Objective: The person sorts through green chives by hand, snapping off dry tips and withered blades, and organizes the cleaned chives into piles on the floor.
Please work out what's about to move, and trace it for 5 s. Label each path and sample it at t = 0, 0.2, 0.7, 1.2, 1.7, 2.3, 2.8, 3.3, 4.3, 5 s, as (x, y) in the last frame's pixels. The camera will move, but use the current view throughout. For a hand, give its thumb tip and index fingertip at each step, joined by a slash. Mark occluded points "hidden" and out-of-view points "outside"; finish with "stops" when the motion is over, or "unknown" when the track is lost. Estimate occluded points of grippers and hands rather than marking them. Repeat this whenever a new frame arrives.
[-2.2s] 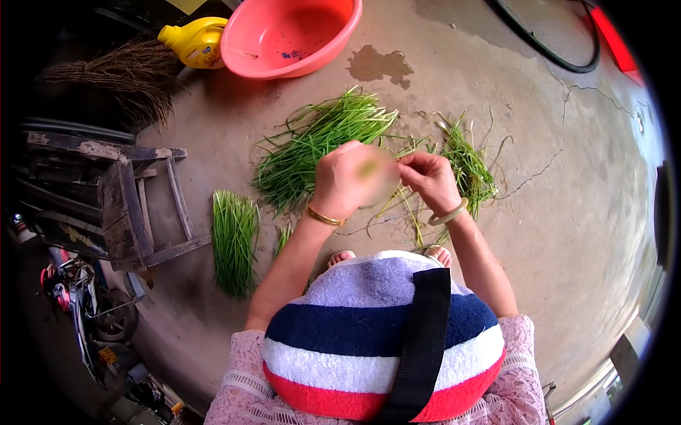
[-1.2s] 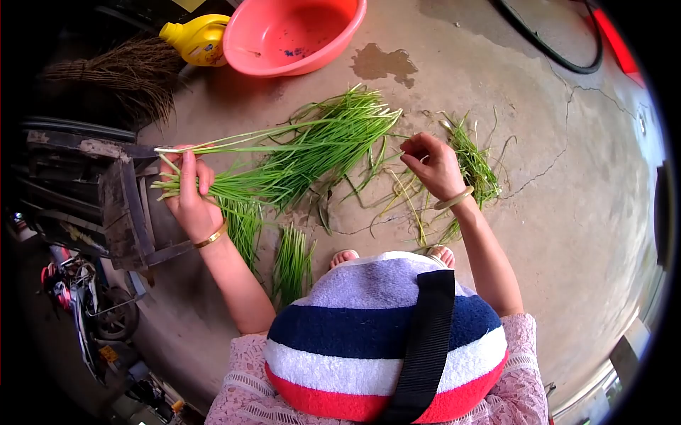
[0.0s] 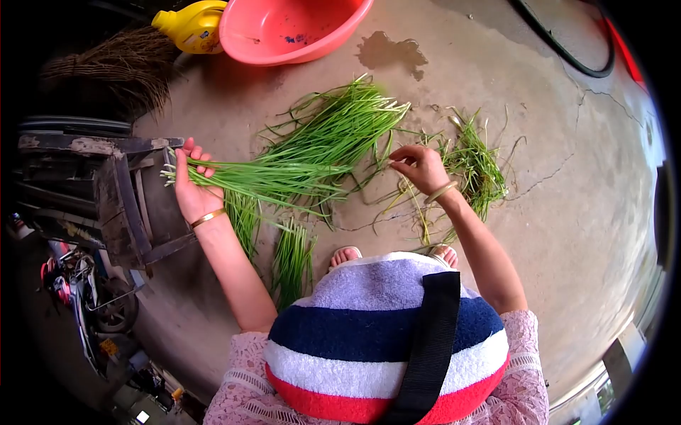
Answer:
bunch of green chives: (253, 177) (258, 178) (267, 183) (251, 175) (307, 164) (377, 169) (369, 164) (332, 154) (210, 195) (223, 195)
left hand: (177, 150)/(191, 140) (179, 149)/(192, 139) (189, 146)/(201, 137) (232, 150)/(250, 153) (324, 153)/(330, 156) (397, 175)/(394, 158) (388, 170)/(382, 160) (349, 150)/(347, 139) (134, 185)/(139, 175) (179, 165)/(190, 156)
right hand: (393, 165)/(393, 158) (370, 175)/(369, 164) (363, 178)/(363, 173) (414, 131)/(415, 113) (415, 135)/(416, 130) (444, 153)/(445, 145) (402, 169)/(401, 150) (445, 134)/(439, 134) (421, 169)/(425, 151) (379, 164)/(380, 136)

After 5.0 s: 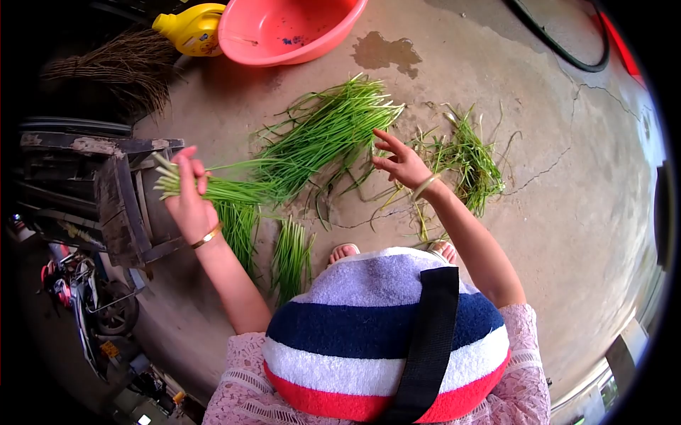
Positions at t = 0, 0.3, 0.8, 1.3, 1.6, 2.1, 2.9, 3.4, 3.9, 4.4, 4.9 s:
bunch of green chives: (221, 189) (253, 185) (270, 183) (296, 168) (369, 164) (343, 158) (268, 174) (324, 178) (325, 171) (252, 169) (235, 180)
left hand: (179, 159)/(190, 151) (233, 149)/(251, 152) (260, 151)/(272, 155) (310, 154)/(316, 152) (380, 169)/(374, 153) (357, 157)/(354, 150) (254, 143)/(257, 136) (331, 150)/(343, 146) (347, 153)/(347, 150) (192, 139)/(192, 138) (161, 166)/(175, 155)
right hand: (374, 160)/(376, 133) (381, 182)/(375, 160) (404, 144)/(396, 131) (400, 162)/(400, 160) (391, 169)/(389, 164) (416, 150)/(416, 137) (419, 157)/(418, 152) (353, 160)/(344, 142) (423, 123)/(415, 115) (442, 171)/(441, 145) (390, 189)/(380, 165)

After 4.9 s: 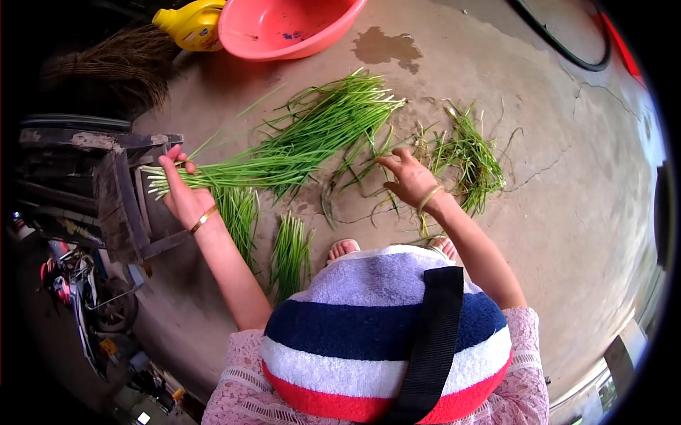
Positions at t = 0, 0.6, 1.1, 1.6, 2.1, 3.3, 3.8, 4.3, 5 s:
bunch of green chives: (234, 174) (261, 172) (276, 174) (281, 183) (345, 166) (351, 167) (291, 177) (223, 191) (288, 178)
left hand: (159, 160)/(173, 148) (235, 136)/(253, 134) (260, 138)/(278, 142) (271, 144)/(287, 149) (369, 164)/(371, 150) (362, 163)/(359, 153) (285, 139)/(290, 135) (154, 180)/(155, 171) (282, 148)/(289, 156)
right hand: (391, 184)/(380, 159) (397, 167)/(394, 148) (407, 124)/(405, 122) (410, 144)/(410, 140) (429, 163)/(429, 164) (421, 151)/(419, 152) (428, 152)/(428, 159) (431, 169)/(433, 154) (413, 167)/(414, 164)

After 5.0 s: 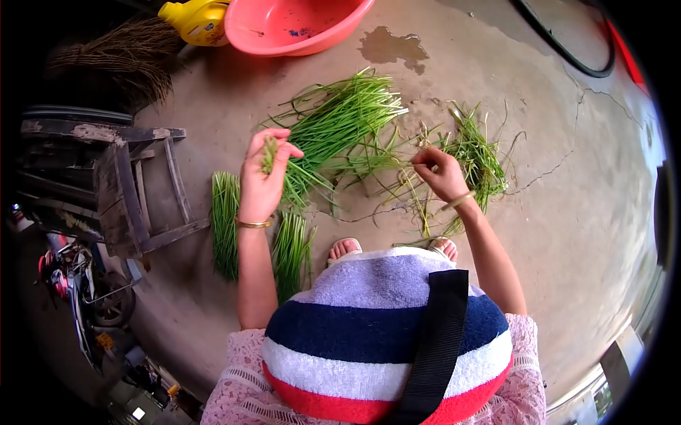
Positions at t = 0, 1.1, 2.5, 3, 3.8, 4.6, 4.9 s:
bunch of green chives: (293, 174) (371, 166) (228, 177) (254, 176) (379, 169) (337, 155) (274, 165)
left hand: (288, 144)/(294, 152) (388, 163)/(381, 156) (142, 172)/(152, 151) (207, 144)/(223, 139) (393, 169)/(388, 162) (355, 145)/(351, 144) (261, 126)/(259, 120)
right hand: (418, 167)/(418, 164) (430, 154)/(430, 152) (400, 156)/(399, 154) (448, 164)/(447, 160) (413, 170)/(414, 169) (467, 129)/(462, 128) (454, 143)/(446, 150)

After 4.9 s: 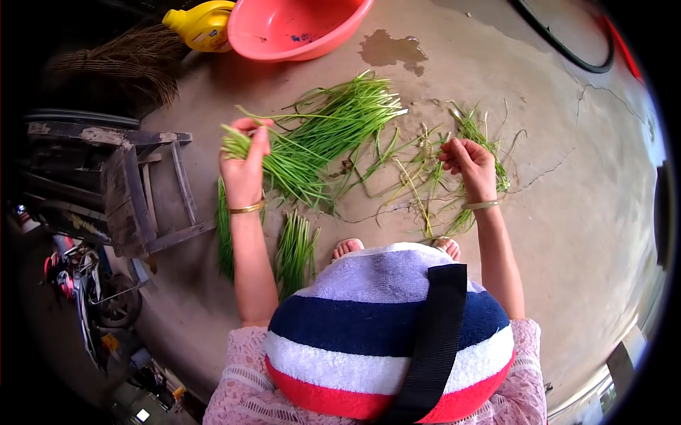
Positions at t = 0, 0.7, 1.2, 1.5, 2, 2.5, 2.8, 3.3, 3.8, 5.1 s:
bunch of green chives: (277, 165) (306, 175) (272, 170) (252, 163) (272, 167) (290, 166) (290, 162) (277, 167) (292, 168) (304, 171)
left hand: (263, 128)/(261, 122) (315, 150)/(317, 145) (238, 136)/(244, 129) (162, 154)/(177, 144) (183, 152)/(197, 139) (210, 144)/(230, 135) (222, 139)/(243, 133) (184, 152)/(199, 140) (211, 145)/(234, 140) (219, 153)/(244, 145)
right hand: (452, 142)/(444, 148) (338, 168)/(333, 144) (467, 151)/(470, 145) (467, 166)/(478, 158) (394, 167)/(389, 161) (367, 161)/(365, 150) (390, 161)/(391, 158) (424, 162)/(423, 157) (363, 167)/(363, 161) (359, 176)/(363, 166)

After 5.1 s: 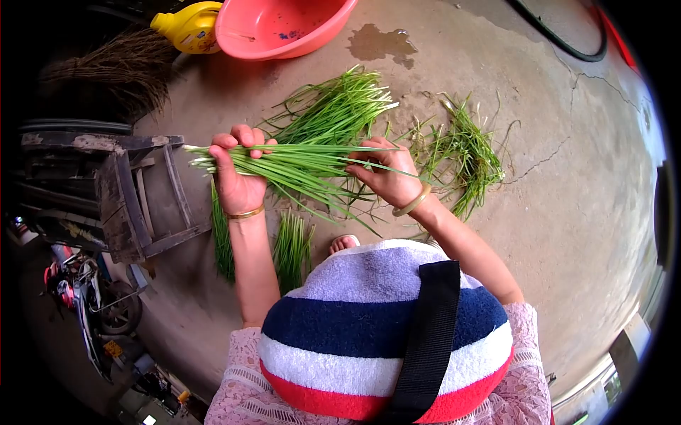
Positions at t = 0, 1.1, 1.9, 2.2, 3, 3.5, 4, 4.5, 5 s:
bunch of green chives: (293, 168) (295, 177) (256, 147) (254, 133) (272, 160) (281, 156) (227, 130) (218, 128) (217, 256)
left hand: (207, 154)/(231, 145) (199, 168)/(215, 169) (161, 167)/(163, 157) (165, 171)/(167, 167) (165, 155)/(165, 159) (170, 146)/(171, 150) (158, 166)/(156, 164) (154, 167)/(151, 166) (229, 251)/(233, 250)
right hand: (350, 171)/(353, 161) (355, 173)/(361, 157) (461, 160)/(467, 159) (456, 158)/(460, 153) (356, 156)/(360, 132) (391, 121)/(387, 119) (467, 152)/(460, 154) (456, 152)/(449, 152) (451, 155)/(447, 154)

